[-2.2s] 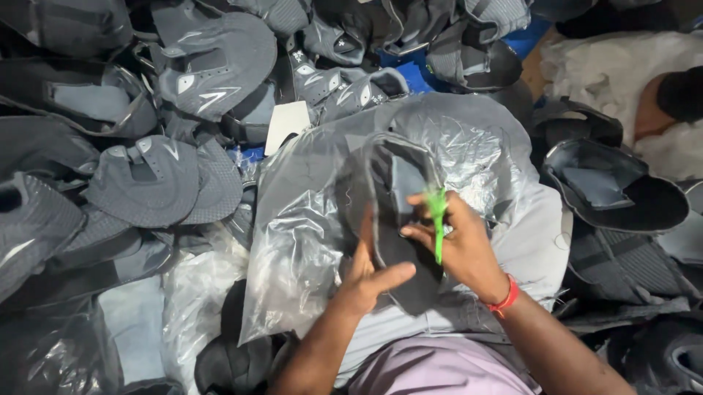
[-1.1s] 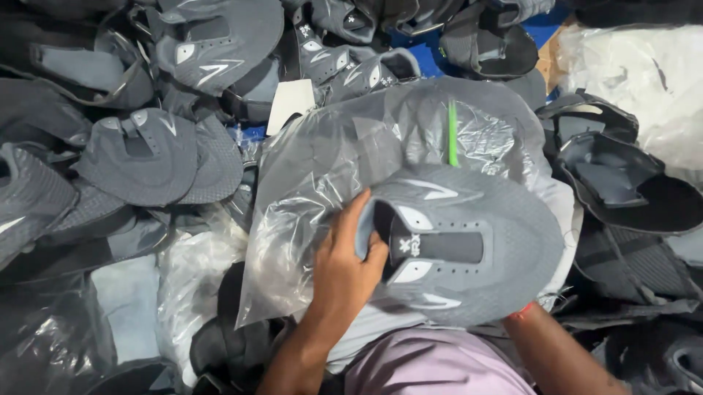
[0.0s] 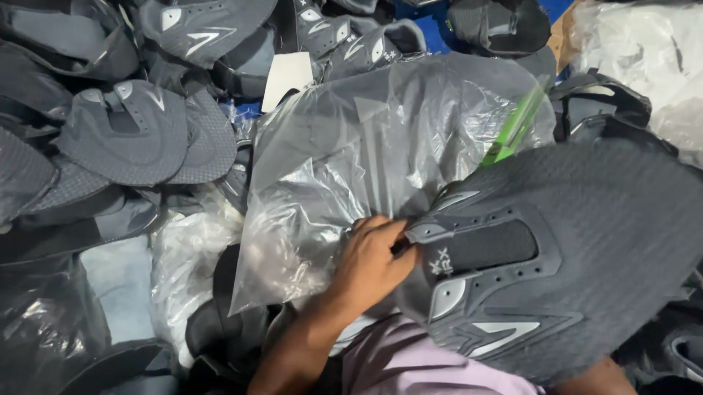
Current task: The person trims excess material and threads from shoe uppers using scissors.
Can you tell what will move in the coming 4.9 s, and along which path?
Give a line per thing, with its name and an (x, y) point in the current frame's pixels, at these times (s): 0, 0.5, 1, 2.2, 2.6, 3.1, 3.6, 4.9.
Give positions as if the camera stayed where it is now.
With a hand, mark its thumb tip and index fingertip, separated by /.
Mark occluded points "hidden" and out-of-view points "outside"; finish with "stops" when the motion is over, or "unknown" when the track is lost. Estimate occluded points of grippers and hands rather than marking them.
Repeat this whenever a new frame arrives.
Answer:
green-handled scissors: (507, 140) (495, 162) (504, 154) (544, 147) (551, 142) (582, 179) (524, 170) (482, 168)
grey knit shoe upper: (538, 258) (532, 279) (530, 277) (492, 254) (450, 195) (417, 204) (249, 171) hidden
left hand: (416, 247)/(410, 235) (418, 252)/(412, 240) (424, 254)/(411, 229) (400, 244)/(388, 207) (342, 217)/(319, 193) (332, 209)/(305, 181) (307, 192)/(300, 159) (339, 69)/(318, 66)
right hand: (496, 211)/(473, 202) (497, 248)/(477, 236) (510, 261)/(487, 247) (534, 203)/(501, 187) (538, 201)/(502, 184) (513, 215)/(523, 197) (508, 192)/(483, 200) (465, 199)/(449, 203)

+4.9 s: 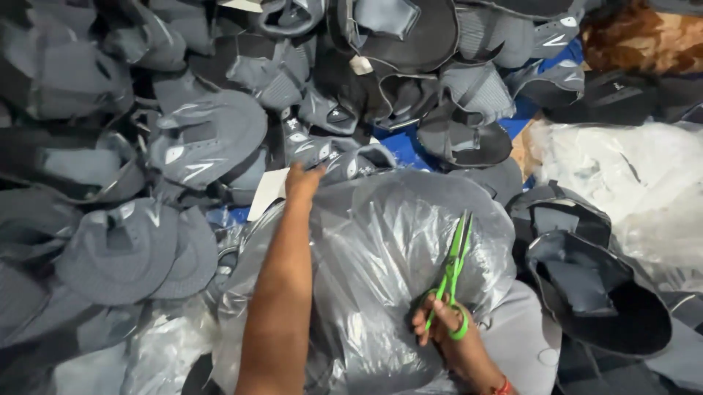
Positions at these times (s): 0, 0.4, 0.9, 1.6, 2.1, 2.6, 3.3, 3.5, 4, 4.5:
green-handled scissors: (454, 268) (449, 265) (446, 267) (450, 268) (448, 262) (442, 263) (375, 281) (297, 292) (259, 262) (338, 255)
grey knit shoe upper: (354, 163) (355, 160) (246, 142) (324, 171) (216, 91) (309, 179) (83, 253) (95, 255) (93, 280) (127, 273)
grey knit shoe upper: (315, 149) (315, 149) (315, 149) (315, 149) (315, 149) (315, 149) (315, 149) (284, 172) (282, 191) (277, 233)
left hand: (323, 167)/(305, 163) (339, 184)/(319, 173) (241, 217)/(230, 197) (262, 174)/(264, 155) (255, 138)/(249, 135) (317, 229)/(315, 227) (172, 231)/(185, 233) (194, 239)/(200, 232) (188, 254)/(194, 241) (111, 290)/(124, 290)
right hand: (439, 300)/(425, 302) (433, 296)/(422, 301) (429, 295)/(418, 302) (432, 289)/(419, 299) (431, 292)/(419, 301) (425, 290)/(413, 300) (409, 309)/(374, 338) (352, 282)/(300, 358) (281, 268)/(270, 308) (379, 273)/(313, 300)

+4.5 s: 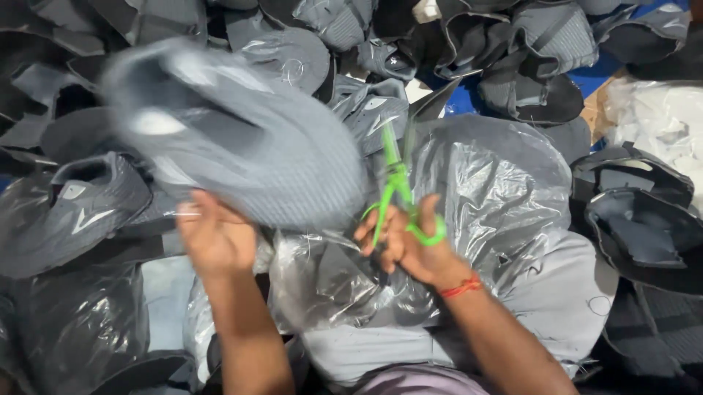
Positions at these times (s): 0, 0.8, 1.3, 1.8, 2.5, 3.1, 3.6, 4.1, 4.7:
green-handled scissors: (397, 178) (554, 172) (589, 182) (599, 193) (622, 199) (549, 205) (469, 250) (465, 248) (461, 253)
grey knit shoe upper: (236, 137) (464, 173) (486, 195) (499, 200) (520, 193) (378, 179) (372, 164) (382, 178) (379, 187)
left hand: (197, 192)/(206, 194) (332, 172)/(309, 168) (439, 278)/(421, 298) (356, 202)/(362, 174) (275, 189)/(286, 182) (364, 215)/(355, 187) (366, 226)/(356, 190) (373, 224)/(368, 190) (369, 215)/(372, 202)
right hand: (436, 196)/(368, 221) (489, 209)/(479, 192) (518, 222)/(505, 200) (530, 240)/(511, 205) (545, 237)/(524, 211) (500, 235)/(513, 234) (458, 293)/(493, 278) (455, 281)/(495, 278) (453, 281)/(494, 280)

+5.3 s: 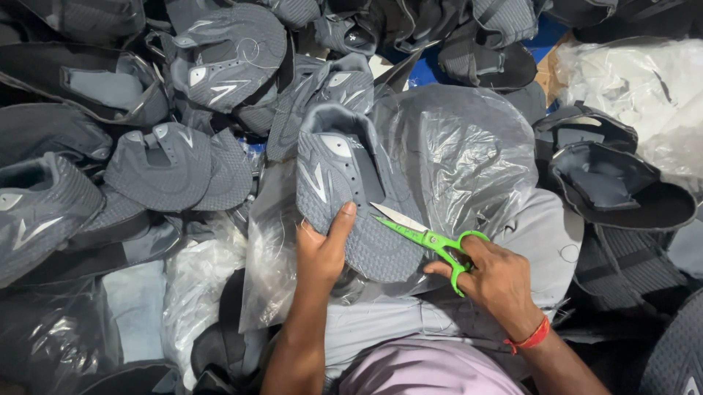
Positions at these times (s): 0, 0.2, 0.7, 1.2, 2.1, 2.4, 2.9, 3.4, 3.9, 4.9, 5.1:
green-handled scissors: (432, 239) (429, 241) (426, 238) (525, 182) (458, 208) (535, 180) (593, 177) (434, 282) (465, 234) (479, 219) (489, 239)
grey knit shoe upper: (356, 192) (354, 193) (355, 196) (434, 210) (346, 205) (339, 210) (355, 215) (340, 199) (354, 200) (343, 195) (357, 203)
left hand: (348, 208)/(351, 200) (347, 207)/(350, 197) (349, 208)/(351, 196) (397, 245)/(396, 209) (374, 231)/(354, 231) (347, 230)/(323, 202) (360, 244)/(341, 207) (334, 230)/(306, 193) (362, 238)/(338, 216) (341, 252)/(354, 233) (347, 245)/(358, 236)
right hand: (428, 268)/(465, 259) (426, 269)/(465, 261) (426, 267)/(459, 260) (472, 236)/(454, 202) (425, 251)/(433, 245) (465, 225)/(469, 224) (495, 220)/(518, 212) (471, 360)/(436, 327) (446, 299)/(446, 286) (459, 279)/(498, 237) (472, 289)/(511, 255)

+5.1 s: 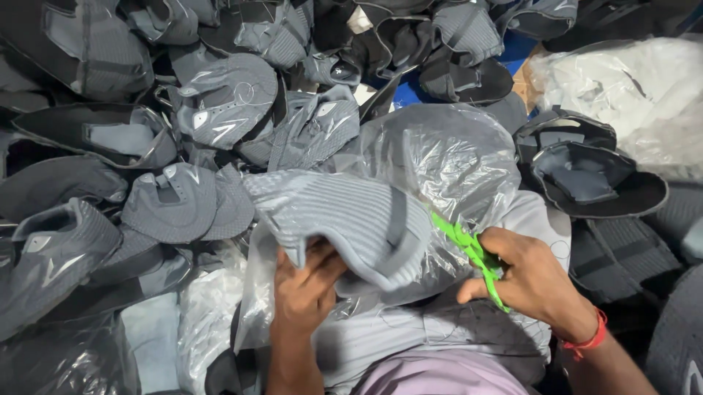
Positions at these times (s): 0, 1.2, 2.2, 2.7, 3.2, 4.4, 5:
green-handled scissors: (470, 247) (458, 221) (426, 245) (425, 237) (427, 239) (408, 270) (440, 258)
grey knit shoe upper: (341, 225) (355, 246) (312, 178) (325, 177) (333, 182) (348, 180) (354, 183)
left hand: (335, 265)/(343, 255) (339, 269)/(339, 250) (334, 232)/(317, 209) (348, 231)/(339, 214) (353, 239)/(334, 210) (366, 237)/(345, 214) (359, 235)/(343, 205)
right hand: (459, 296)/(493, 260) (431, 289)/(440, 253) (428, 288)/(457, 275) (425, 280)/(458, 270) (428, 272)/(463, 274) (416, 322)/(447, 290) (433, 305)/(454, 295)

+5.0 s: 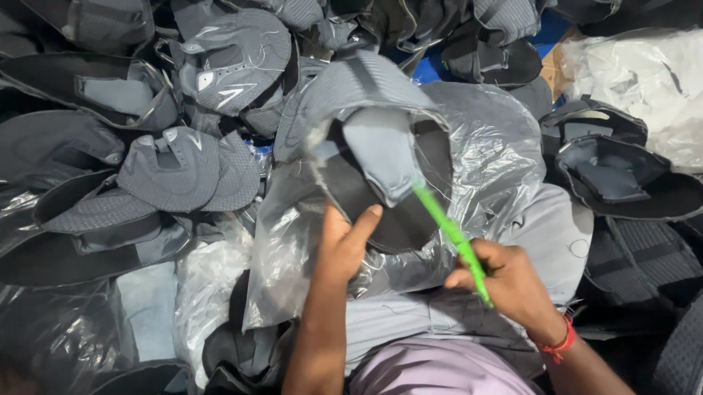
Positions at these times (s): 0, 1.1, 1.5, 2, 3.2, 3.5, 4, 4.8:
green-handled scissors: (457, 239) (468, 112) (492, 81) (459, 124) (471, 121) (498, 100) (413, 164) (471, 117)
grey knit shoe upper: (376, 154) (394, 160) (368, 147) (360, 149) (354, 150) (366, 150) (288, 128) (357, 155)
left hand: (377, 209)/(361, 176) (388, 186)/(374, 167) (360, 178)/(347, 164) (355, 172)/(343, 161) (342, 174)/(330, 165) (354, 176)/(344, 166) (319, 165)/(303, 141) (332, 177)/(320, 166)
right hand: (446, 286)/(467, 278) (433, 164)/(433, 139) (454, 138)/(459, 128) (429, 160)/(439, 151) (435, 157)/(451, 123) (452, 136)/(464, 132) (413, 211)/(419, 189) (432, 170)/(444, 152)

